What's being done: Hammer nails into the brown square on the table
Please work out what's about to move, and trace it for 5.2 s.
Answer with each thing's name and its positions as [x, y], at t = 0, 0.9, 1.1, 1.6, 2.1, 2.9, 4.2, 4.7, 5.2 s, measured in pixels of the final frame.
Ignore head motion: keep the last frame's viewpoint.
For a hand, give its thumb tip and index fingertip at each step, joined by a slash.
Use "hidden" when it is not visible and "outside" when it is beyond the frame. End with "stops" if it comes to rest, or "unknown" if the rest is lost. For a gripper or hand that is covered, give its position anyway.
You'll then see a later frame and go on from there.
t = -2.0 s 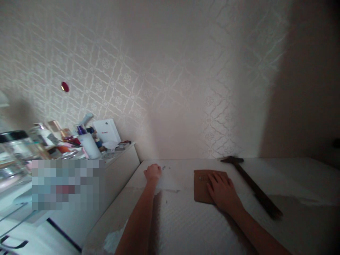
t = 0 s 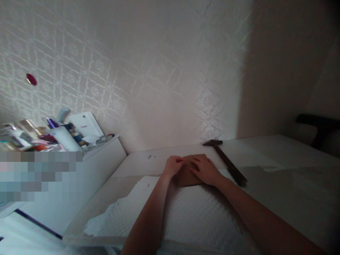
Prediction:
dark hammer: [225, 159] [225, 159] [225, 159] [224, 158] [214, 150] [194, 160] [195, 159] stops
brown cardboard square: [191, 171] [191, 171] [191, 171] [196, 170] [190, 159] stops
left hand: [182, 163]/[186, 162] [184, 164]/[186, 162] [182, 162]/[185, 160] [192, 177]/[180, 160] [182, 162]/[175, 158] [181, 162]/[175, 157] unknown
right hand: [191, 169]/[190, 161] [191, 169]/[190, 161] [192, 167]/[190, 160] [226, 160]/[225, 154] [211, 153]/[213, 147] [197, 168]/[189, 156] [197, 166]/[190, 155] stops

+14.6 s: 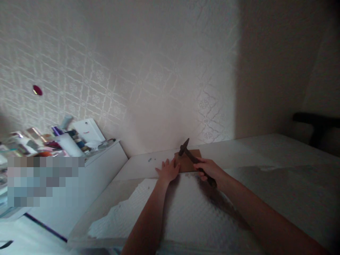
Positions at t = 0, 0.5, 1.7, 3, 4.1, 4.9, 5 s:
dark hammer: [195, 161] [195, 160] [194, 162] [189, 162] [194, 161] [210, 157] [211, 157]
right hand: [194, 166]/[190, 159] [194, 166]/[190, 158] [193, 168]/[188, 158] [191, 172]/[184, 158] [194, 168]/[188, 158] [212, 162]/[210, 155] [215, 162]/[212, 157]

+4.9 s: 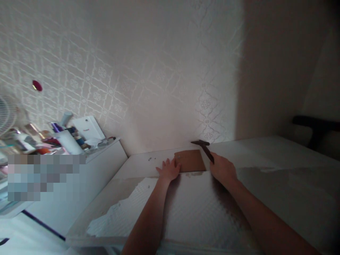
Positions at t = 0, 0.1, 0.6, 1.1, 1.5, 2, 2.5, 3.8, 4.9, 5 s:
dark hammer: [210, 157] [212, 158] [216, 161] stops
left hand: [180, 163]/[174, 159] [180, 164]/[174, 160] [180, 164]/[176, 162] [170, 157]/[171, 155] [146, 159]/[148, 159] [151, 158]/[150, 158] [153, 157]/[153, 158] [178, 158]/[179, 157] stops
right hand: [213, 162]/[211, 155] [215, 162]/[213, 158] [200, 164]/[199, 155] [190, 173]/[190, 164] [190, 173]/[190, 165] [189, 174]/[189, 165] [189, 173]/[189, 165] [189, 174]/[188, 166] [189, 179]/[188, 169] [189, 179]/[188, 169]

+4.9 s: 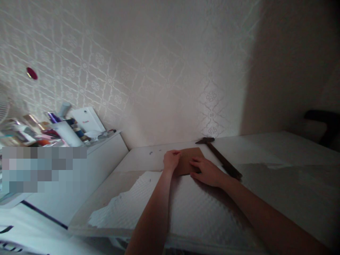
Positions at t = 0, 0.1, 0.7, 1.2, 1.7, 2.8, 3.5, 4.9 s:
dark hammer: [219, 157] [219, 157] [219, 157] [219, 157] [219, 157] [218, 155] [209, 148] [197, 152]
brown cardboard square: [189, 161] [189, 161] [189, 161] [189, 161] [189, 161] [191, 161] hidden [188, 154]
left hand: [180, 154]/[181, 153] [181, 155]/[181, 153] [180, 155]/[182, 155] [181, 156]/[181, 156] [180, 155]/[180, 156] [184, 159]/[175, 159] unknown
right hand: [191, 174]/[190, 163] [191, 174]/[189, 164] [191, 174]/[189, 164] [191, 174]/[189, 164] [191, 174]/[189, 163] [221, 162]/[220, 156] [209, 153]/[210, 147] [201, 157]/[197, 152]

